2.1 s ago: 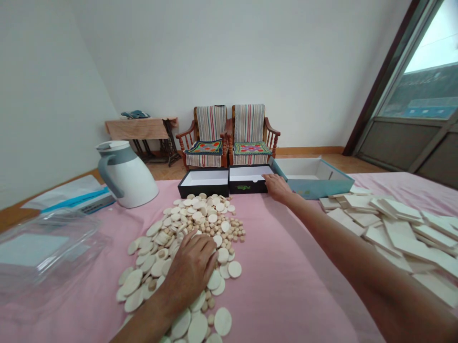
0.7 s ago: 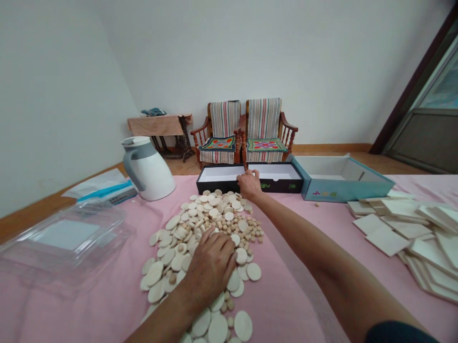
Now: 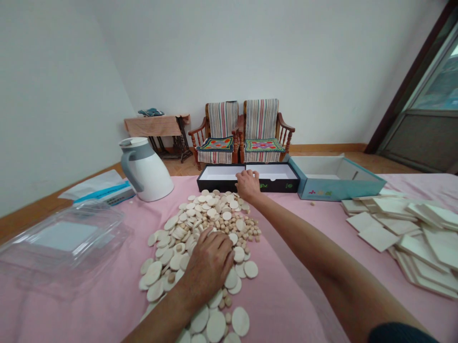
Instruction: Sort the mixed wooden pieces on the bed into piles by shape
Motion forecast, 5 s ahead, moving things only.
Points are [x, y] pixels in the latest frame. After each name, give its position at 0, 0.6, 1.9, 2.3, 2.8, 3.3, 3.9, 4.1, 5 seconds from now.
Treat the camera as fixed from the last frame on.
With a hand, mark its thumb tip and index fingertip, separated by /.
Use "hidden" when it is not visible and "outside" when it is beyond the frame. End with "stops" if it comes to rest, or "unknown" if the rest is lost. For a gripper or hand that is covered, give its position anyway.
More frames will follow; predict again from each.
pile of wooden discs and beads: [200, 255] [200, 255] [200, 255] [200, 255] [200, 255] [200, 255] [206, 268] [208, 258] [200, 277]
small wooden bead: [312, 203] [315, 198] [291, 194] stops
small wooden bead: hidden hidden [253, 219] [277, 201] [272, 197] hidden hidden hidden hidden
small wooden bead: hidden hidden hidden hidden [253, 220] [265, 205] [269, 206] stops
left hand: [232, 251]/[235, 251] [231, 247]/[235, 243] [233, 251]/[234, 253] [233, 252]/[235, 254] [233, 251]/[235, 251] [233, 251]/[236, 249] [221, 198]/[225, 195] [227, 197]/[226, 191] [209, 209]/[213, 219]
right hand: [238, 182]/[238, 180] [318, 204]/[312, 204] [260, 225]/[254, 226] [280, 207]/[273, 203] [257, 226]/[253, 224] [270, 210]/[264, 205] [238, 197]/[239, 193] [227, 199]/[232, 193] [222, 231]/[210, 224]

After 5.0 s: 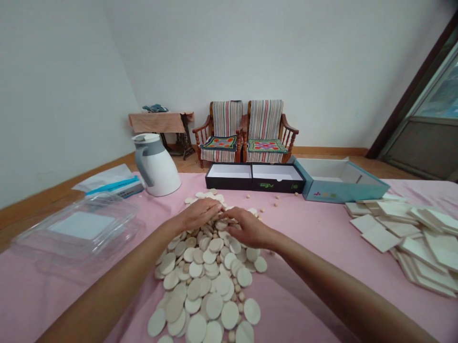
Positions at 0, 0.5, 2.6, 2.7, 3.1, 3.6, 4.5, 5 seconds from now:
pile of wooden discs and beads: [210, 269] [216, 264] [211, 269] [212, 269] [211, 273] [206, 268] [204, 282] [209, 270]
left hand: [220, 205]/[223, 214] [220, 192]/[218, 188] [211, 200]/[211, 195] [213, 200]/[213, 196] [217, 201]/[218, 198] [202, 189]/[211, 202] [237, 233]/[238, 231] [248, 259]/[253, 244]
right hand: [232, 226]/[220, 220] [243, 200]/[241, 200] [228, 205]/[230, 211] [223, 204]/[228, 210] [221, 209]/[225, 206] [236, 201]/[230, 203] [254, 220]/[243, 220] [260, 216]/[251, 210]

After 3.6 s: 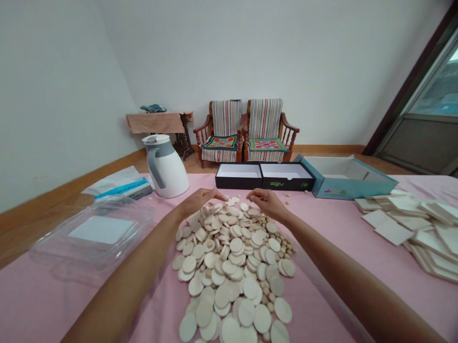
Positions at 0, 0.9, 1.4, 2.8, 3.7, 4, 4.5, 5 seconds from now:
pile of wooden discs and beads: [233, 267] [236, 282] [236, 269] stops
left hand: [219, 189]/[227, 202] [260, 231]/[259, 229] [272, 257]/[274, 242] [278, 267]/[282, 251] stops
right hand: [251, 200]/[245, 202] [273, 218]/[262, 218] [274, 214]/[265, 209] [285, 199]/[278, 195] [272, 197]/[266, 196] [275, 196]/[266, 192] [260, 208]/[252, 208] [262, 208]/[253, 207]

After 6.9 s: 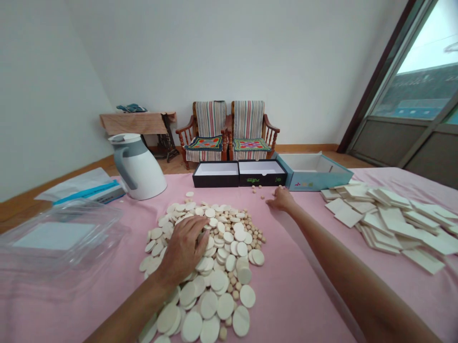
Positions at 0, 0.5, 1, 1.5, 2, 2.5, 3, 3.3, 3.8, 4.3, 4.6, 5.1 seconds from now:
round wooden disc: [292, 220] [311, 227] stops
round wooden disc: [258, 257] [258, 257] [258, 251] [265, 262] [295, 209] [302, 212] stops
round wooden disc: hidden hidden hidden hidden [248, 237] [247, 240] [286, 215] [301, 219] stops
round wooden disc: hidden hidden hidden hidden hidden hidden hidden [242, 228] [275, 209] [292, 218] stops
right hand: [267, 201]/[273, 195] [258, 217]/[257, 220] [263, 256]/[255, 252] [267, 276]/[261, 260] [294, 208]/[290, 208] [249, 248]/[239, 241] [282, 214]/[279, 208] [247, 234]/[238, 225] [277, 207]/[274, 211] [245, 215]/[240, 216] [248, 209]/[244, 210] [286, 202]/[286, 207]

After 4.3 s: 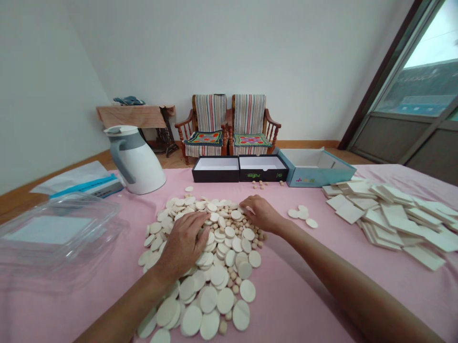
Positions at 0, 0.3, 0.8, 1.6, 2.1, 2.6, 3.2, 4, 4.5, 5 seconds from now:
round wooden disc: hidden hidden hidden [269, 209] hidden hidden hidden [293, 223] stops
right hand: [246, 210]/[240, 211] [248, 204]/[244, 205] [287, 198]/[287, 203] [268, 212]/[262, 206] [253, 206]/[244, 202] [260, 193]/[255, 189] [251, 215]/[247, 214] [237, 209]/[229, 207] [271, 193]/[265, 195] [245, 216]/[238, 212]

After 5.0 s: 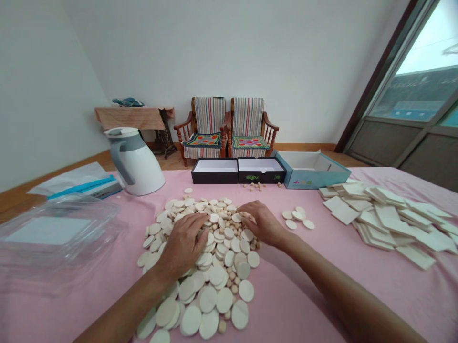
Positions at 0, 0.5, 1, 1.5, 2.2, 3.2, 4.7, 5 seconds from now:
right hand: [244, 217]/[237, 213] [254, 212]/[248, 210] [262, 215]/[255, 211] [262, 206]/[256, 205] [279, 195]/[273, 196] [266, 235]/[256, 229] [261, 229]/[256, 224] [264, 234]/[262, 226]

